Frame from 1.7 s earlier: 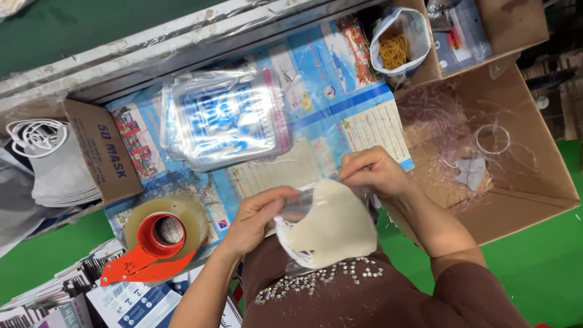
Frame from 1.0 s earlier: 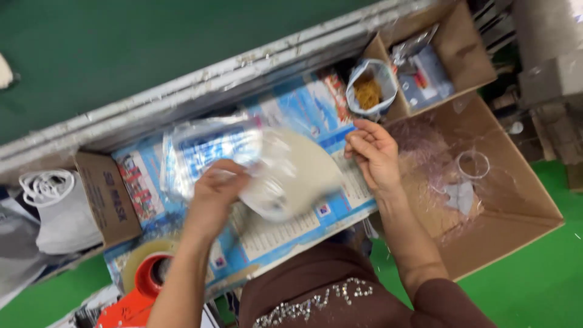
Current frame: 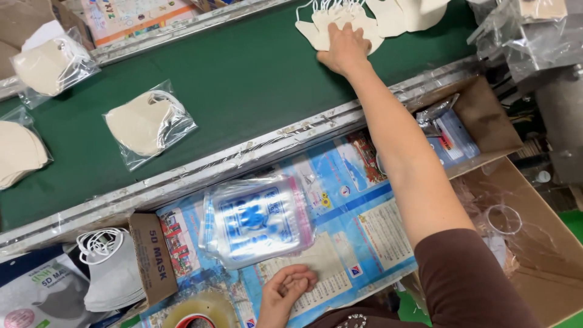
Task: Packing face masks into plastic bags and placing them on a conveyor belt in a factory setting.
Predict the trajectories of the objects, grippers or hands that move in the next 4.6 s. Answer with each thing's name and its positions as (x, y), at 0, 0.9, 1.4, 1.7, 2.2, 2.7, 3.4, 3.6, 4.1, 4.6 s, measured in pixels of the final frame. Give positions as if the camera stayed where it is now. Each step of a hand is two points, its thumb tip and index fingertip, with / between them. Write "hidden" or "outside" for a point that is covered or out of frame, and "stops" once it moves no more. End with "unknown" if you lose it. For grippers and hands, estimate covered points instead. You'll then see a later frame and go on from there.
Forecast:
stack of cream masks: (335, 26) (309, 289) (311, 289) (363, 307) (318, 304) (327, 296) (320, 241) (325, 252) (316, 301) (315, 302)
clear plastic bag: hidden hidden hidden hidden hidden hidden (250, 245) (260, 268) (314, 303) (316, 296)
left hand: (304, 282)/(306, 268) (319, 306)/(293, 254) (317, 304)/(309, 271) (310, 320)/(294, 273) (317, 306)/(317, 287) (297, 284)/(297, 267) (284, 265)/(284, 257) (298, 293)/(297, 280) outside/(326, 292) (317, 296)/(310, 288)
right hand: (320, 59)/(332, 31) (323, 287)/(315, 261) (317, 301)/(311, 267) (336, 304)/(321, 271) (323, 298)/(318, 263) (333, 290)/(324, 266) (316, 257)/(310, 242) (317, 273)/(314, 255) (325, 319)/(309, 297) (331, 292)/(329, 283)

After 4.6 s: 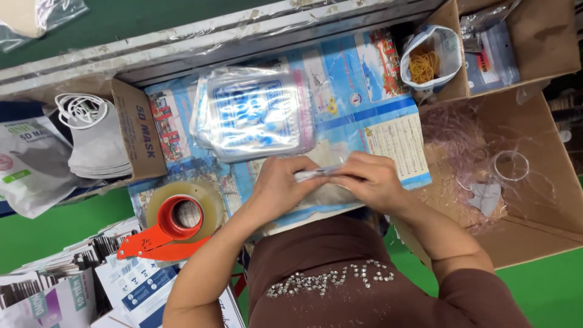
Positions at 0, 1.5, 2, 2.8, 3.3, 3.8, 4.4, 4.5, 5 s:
stack of cream masks: (324, 184) (336, 196) (343, 220) outside outside stops
clear plastic bag: (324, 180) (334, 193) (340, 220) outside outside stops
left hand: (325, 181)/(318, 173) (315, 173)/(326, 161) (295, 191)/(308, 184) outside outside outside (378, 130)/(383, 121) (371, 161)/(374, 153) (355, 157)/(357, 153)
right hand: (338, 181)/(338, 173) (446, 169)/(454, 165) (367, 185)/(362, 181) (374, 117)/(376, 108) (367, 121)/(371, 115) (372, 126)/(376, 121) (361, 113)/(364, 106) (367, 114)/(371, 106) outside

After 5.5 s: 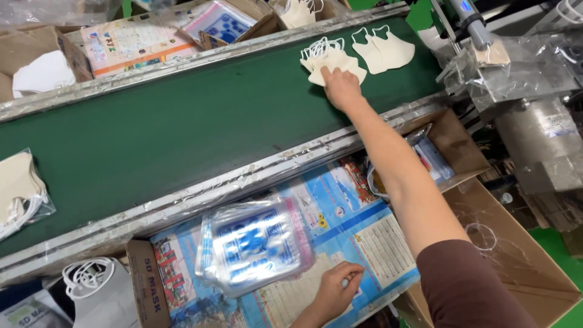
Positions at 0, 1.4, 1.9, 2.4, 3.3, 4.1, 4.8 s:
stack of cream masks: (333, 66) (316, 283) (327, 308) (329, 324) (320, 234) (336, 311) (311, 316)
clear plastic bag: hidden hidden hidden hidden (243, 234) (327, 320) (313, 319)
left hand: (360, 277)/(362, 272) (256, 291)/(307, 282) (323, 311)/(311, 275) (329, 322)/(325, 301) (275, 252)/(273, 246) (342, 324)/(327, 303) (328, 317)/(315, 296)
right hand: (328, 88)/(327, 73) (337, 293)/(326, 268) (324, 302)/(316, 268) (325, 314)/(314, 285) (314, 253)/(311, 233) outside/(316, 324) (328, 312)/(319, 301)

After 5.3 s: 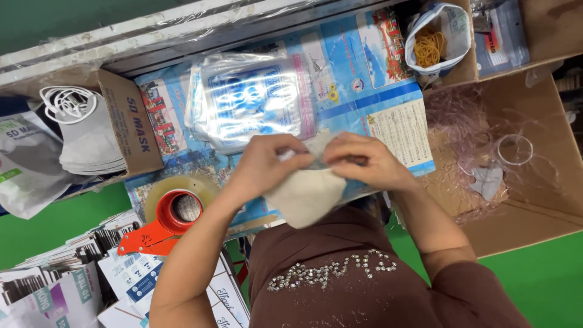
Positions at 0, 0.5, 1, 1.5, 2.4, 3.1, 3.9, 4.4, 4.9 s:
stack of cream masks: (307, 193) (320, 166) (334, 211) (324, 187) (338, 215) (324, 168) outside hidden hidden
clear plastic bag: (307, 185) (320, 164) (329, 203) (319, 182) (336, 211) (320, 169) outside hidden hidden
left hand: (312, 164)/(304, 152) (306, 181)/(300, 172) (326, 194)/(313, 140) (311, 180)/(305, 144) (299, 181)/(316, 169) (287, 169)/(288, 163) (361, 168)/(364, 163) stops
right hand: (334, 175)/(331, 162) (357, 156)/(359, 150) (321, 153)/(321, 133) (489, 104)/(485, 104) (367, 171)/(358, 165) (391, 122)/(396, 106) (359, 131)/(358, 125) (319, 11)/outside outside

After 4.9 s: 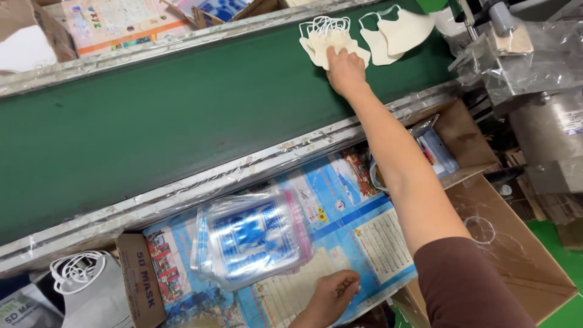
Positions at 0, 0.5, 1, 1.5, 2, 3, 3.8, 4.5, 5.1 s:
stack of cream masks: (332, 46) (301, 252) (320, 299) (312, 287) outside (307, 226) (333, 324) (308, 320) outside
clear plastic bag: hidden hidden hidden hidden hidden (238, 238) (325, 322) (308, 305) (317, 324)
left hand: (358, 285)/(357, 282) (292, 268)/(275, 238) (301, 323)/(281, 277) outside/(309, 305) outside/(317, 310) (265, 237)/(263, 234) outside/(334, 314) (306, 297)/(297, 287) (320, 311)/(301, 272)
right hand: (331, 71)/(333, 54) (325, 261)/(315, 235) (327, 312)/(318, 285) (332, 312)/(328, 280) (320, 310)/(312, 286) (302, 248)/(300, 228) (321, 319)/(312, 303) (345, 267)/(348, 257) (312, 285)/(306, 267)

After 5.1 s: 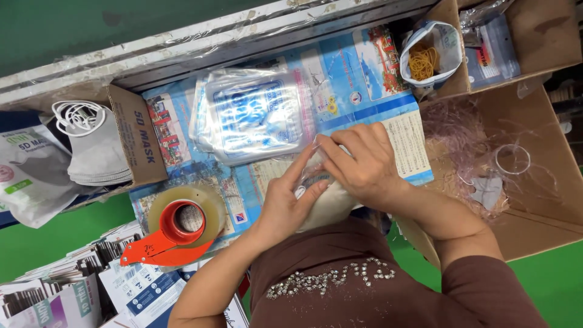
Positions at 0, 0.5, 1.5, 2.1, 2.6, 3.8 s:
stack of cream masks: (326, 202) (322, 188) (341, 217) (344, 192) outside outside
clear plastic bag: (322, 195) (317, 186) (336, 219) (338, 193) outside outside
left hand: (327, 185)/(314, 144) (297, 170)/(303, 152) (292, 200)/(304, 193) (302, 194)/(301, 191) (219, 68)/(178, 39) (371, 173)/(374, 170)
right hand: (324, 157)/(322, 136) (570, 137)/(562, 152) (363, 181)/(359, 181) (371, 157)/(373, 136) (374, 121)/(372, 115) (368, 123)/(371, 117)

